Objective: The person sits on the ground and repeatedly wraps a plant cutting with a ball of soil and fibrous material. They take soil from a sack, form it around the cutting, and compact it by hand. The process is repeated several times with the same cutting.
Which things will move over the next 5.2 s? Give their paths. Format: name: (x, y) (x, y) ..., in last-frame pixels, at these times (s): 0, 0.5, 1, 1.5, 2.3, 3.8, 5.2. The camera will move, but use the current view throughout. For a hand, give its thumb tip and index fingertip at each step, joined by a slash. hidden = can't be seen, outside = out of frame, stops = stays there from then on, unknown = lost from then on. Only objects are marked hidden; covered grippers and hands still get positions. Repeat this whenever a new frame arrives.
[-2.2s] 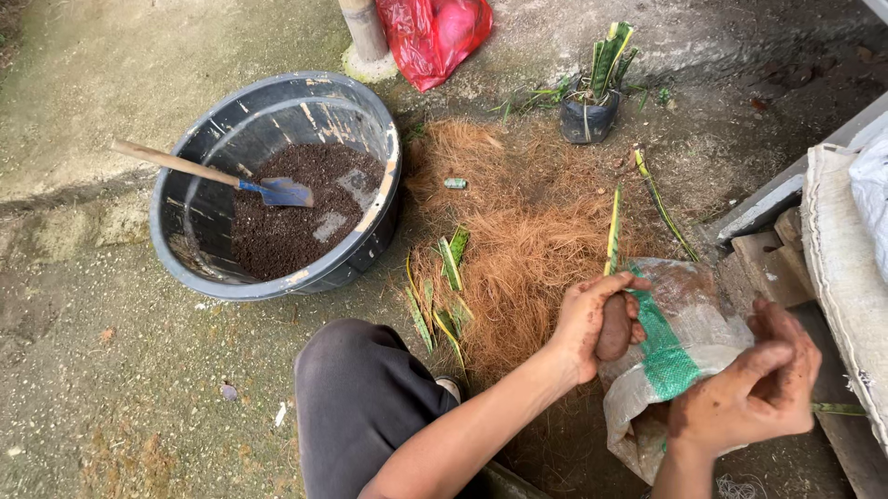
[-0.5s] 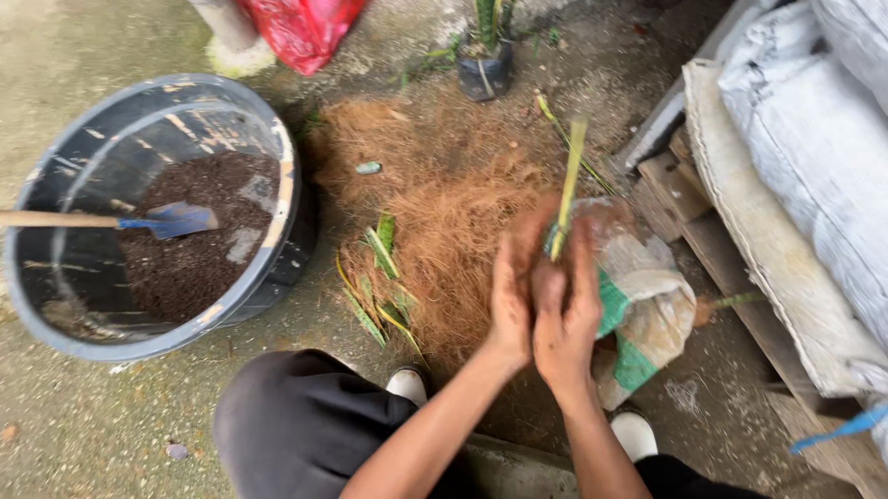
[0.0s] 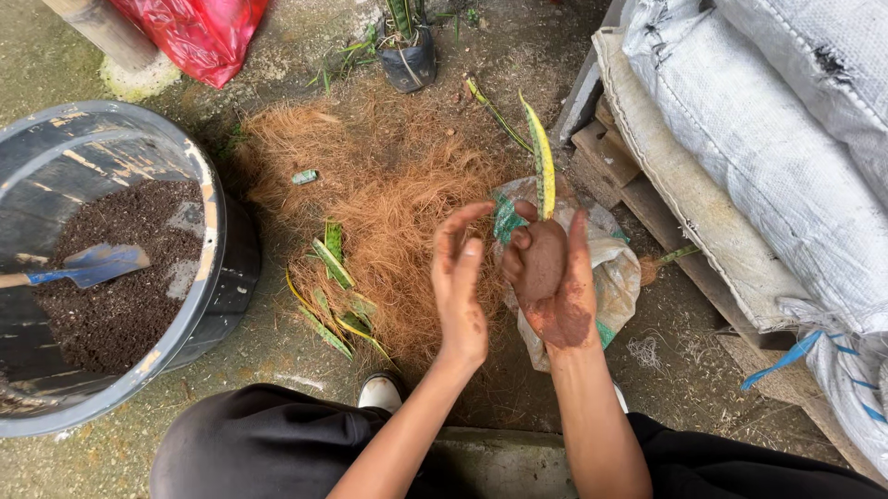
snake plant cutting with brown soil ball: (542, 249) (498, 274) (493, 235) (503, 259) (440, 240) (453, 253) (470, 282)
left hand: (470, 245)/(481, 207) (464, 229)/(517, 219) (471, 220)/(489, 195) (516, 254)/(521, 220) (463, 231)/(453, 201) (500, 262)/(476, 219) (467, 252)/(488, 222)
right hand: (587, 208)/(514, 209) (588, 252)/(585, 181) (475, 266)/(514, 211) (485, 316)/(501, 263) (557, 287)/(537, 211) (550, 266)/(541, 194) (517, 269)/(548, 190)

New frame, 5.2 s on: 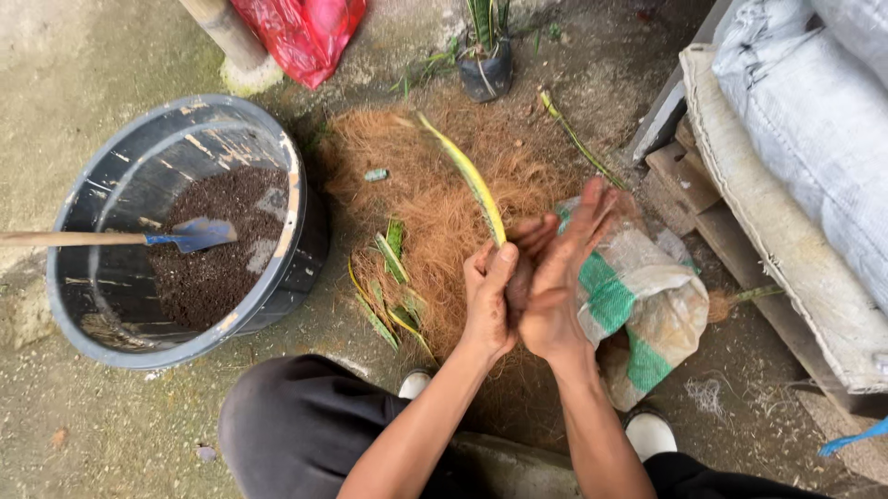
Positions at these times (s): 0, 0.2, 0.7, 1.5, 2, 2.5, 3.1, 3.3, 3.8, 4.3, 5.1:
snake plant cutting with brown soil ball: (513, 272) (528, 270) (537, 269) (529, 277) (527, 285) (532, 278) (518, 218) (500, 240) (547, 247) (510, 271) (509, 253)
left hand: (513, 241)/(538, 214) (528, 256)/(544, 223) (462, 258)/(479, 198) (513, 230)/(537, 255) (512, 231)/(537, 238) (510, 230)/(534, 214) (513, 201)/(535, 184) (504, 196)/(524, 176) (532, 235)/(496, 177) (512, 228)/(529, 189) (500, 210)/(521, 212)
right hand: (562, 262)/(606, 185) (522, 281)/(593, 222) (603, 267)/(536, 232) (585, 295)/(585, 228) (559, 296)/(525, 265) (619, 269)/(557, 228) (535, 184)/(526, 187) (551, 216)/(533, 205) (575, 214)/(559, 234) (580, 233)/(578, 201) (484, 278)/(501, 209)

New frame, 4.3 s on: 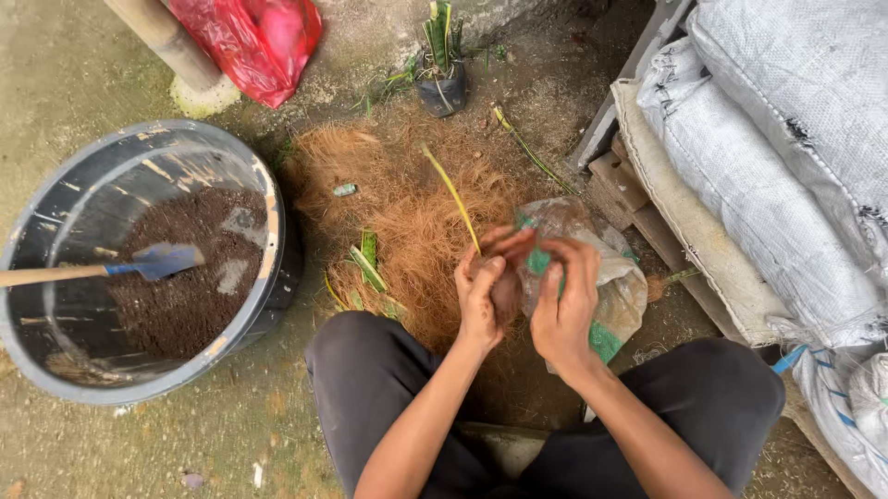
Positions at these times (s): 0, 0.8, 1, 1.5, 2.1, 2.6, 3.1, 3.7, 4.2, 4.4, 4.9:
snake plant cutting with brown soil ball: (499, 286) (497, 271) (512, 257) (522, 274) (526, 283) (519, 266) (494, 256) (516, 267) (515, 261) (496, 262) (501, 246)
left hand: (500, 253)/(506, 219) (484, 236)/(498, 235) (478, 244)/(510, 220) (530, 290)/(505, 254) (532, 313)/(503, 269) (504, 296)/(497, 238) (475, 236)/(508, 224) (493, 280)/(504, 239) (489, 270)/(505, 229) (465, 241)/(503, 216) (482, 234)/(505, 221)
right hand: (553, 255)/(547, 230) (483, 294)/(492, 240) (501, 269)/(499, 242) (565, 258)/(517, 245) (560, 274)/(524, 261) (553, 274)/(524, 238) (470, 302)/(492, 234) (515, 285)/(525, 245) (509, 275)/(521, 236) (514, 290)/(494, 238) (497, 290)/(503, 213)

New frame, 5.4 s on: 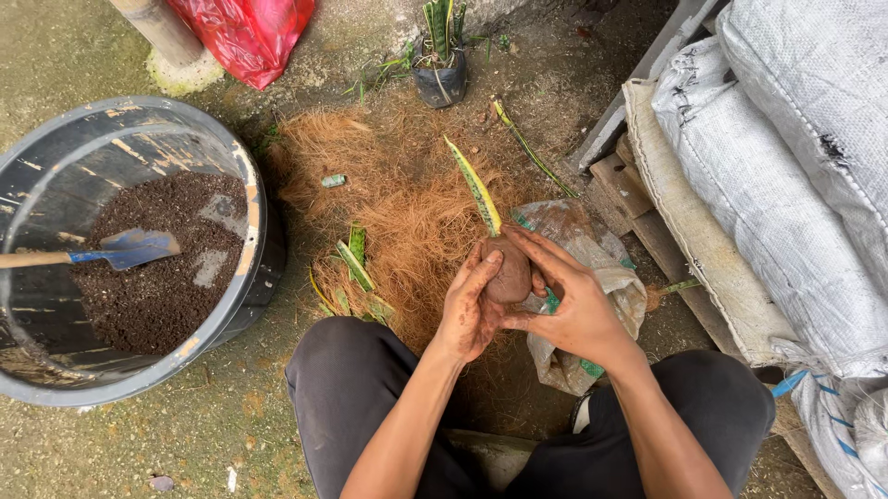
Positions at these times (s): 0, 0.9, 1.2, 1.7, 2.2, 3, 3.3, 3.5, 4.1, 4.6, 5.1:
snake plant cutting with brown soil ball: (505, 266) (501, 263) (505, 260) (500, 267) (499, 257) (537, 265) (480, 258) (478, 260) (509, 277) (504, 278) (505, 267)
left hand: (492, 258)/(504, 236) (484, 248)/(521, 246) (491, 247)/(521, 239) (486, 257)/(510, 239) (478, 250)/(485, 224) (489, 264)/(481, 214) (506, 252)/(477, 209) (498, 250)/(489, 215) (529, 292)/(497, 211) (524, 290)/(503, 214) (513, 275)/(487, 205)
right hand: (496, 325)/(508, 235) (504, 311)/(514, 231) (498, 314)/(510, 231) (516, 293)/(508, 236) (497, 292)/(513, 213) (586, 225)/(527, 230) (551, 264)/(514, 219) (505, 282)/(520, 225) (507, 342)/(506, 251) (503, 331)/(501, 255) (496, 322)/(504, 241)

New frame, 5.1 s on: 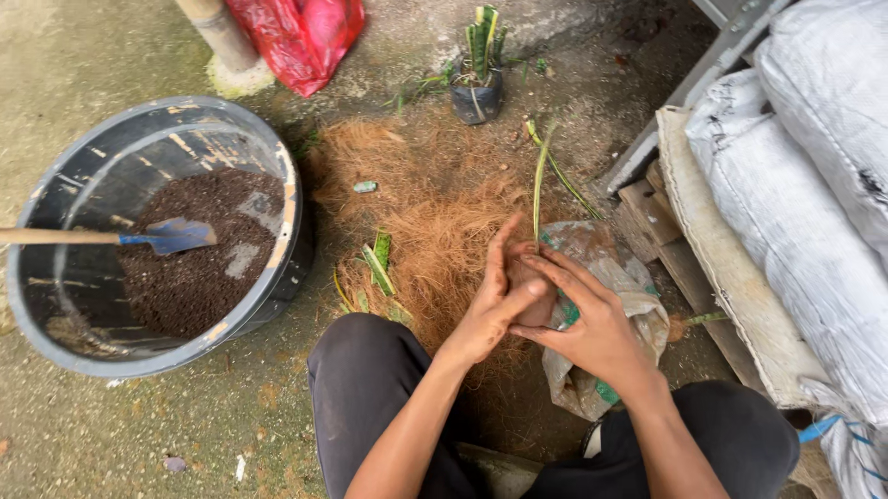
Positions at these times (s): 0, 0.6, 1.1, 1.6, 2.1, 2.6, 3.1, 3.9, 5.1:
snake plant cutting with brown soil ball: (531, 283) (503, 279) (517, 269) (516, 282) (522, 291) (520, 284) (531, 224) (536, 239) (537, 250)
left hand: (538, 290)/(517, 222) (510, 270)/(518, 225) (498, 255)/(506, 215) (511, 259)/(505, 220) (517, 266)/(508, 221) (512, 254)/(521, 228) (523, 187)/(545, 173) (524, 203)/(538, 187) (548, 258)/(540, 209)
right hand: (518, 335)/(531, 257) (566, 275)/(579, 233) (507, 309)/(527, 257) (511, 305)/(535, 248) (510, 331)/(514, 254) (511, 323)/(552, 250) (516, 267)/(527, 191) (518, 286)/(537, 201) (531, 299)/(546, 219)

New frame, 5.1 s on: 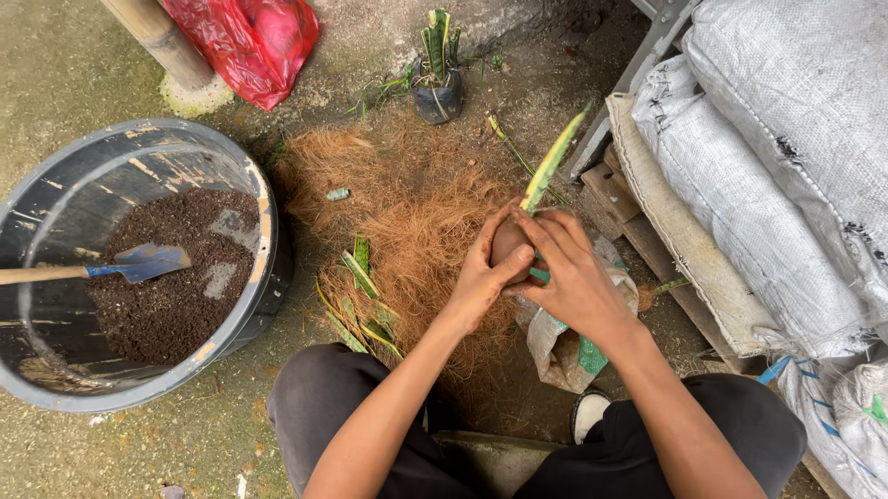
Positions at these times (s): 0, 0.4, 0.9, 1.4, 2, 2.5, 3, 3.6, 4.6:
snake plant cutting with brown soil ball: (512, 241) (504, 253) (512, 262) (523, 254) (519, 245) (518, 249) (523, 252) (535, 257) (528, 239)
left hand: (523, 248)/(513, 203) (509, 243)/(521, 234) (497, 230)/(519, 214) (508, 261)/(520, 200) (506, 242)/(499, 208) (521, 264)/(508, 216) (531, 272)/(508, 203) (553, 289)/(521, 195) (527, 271)/(524, 222)
right hand: (512, 289)/(517, 211) (500, 309)/(505, 224) (503, 322)/(513, 233) (521, 313)/(528, 229) (525, 284)/(530, 216) (531, 284)/(529, 230) (535, 274)/(538, 242) (538, 271)/(549, 240) (537, 285)/(538, 215)

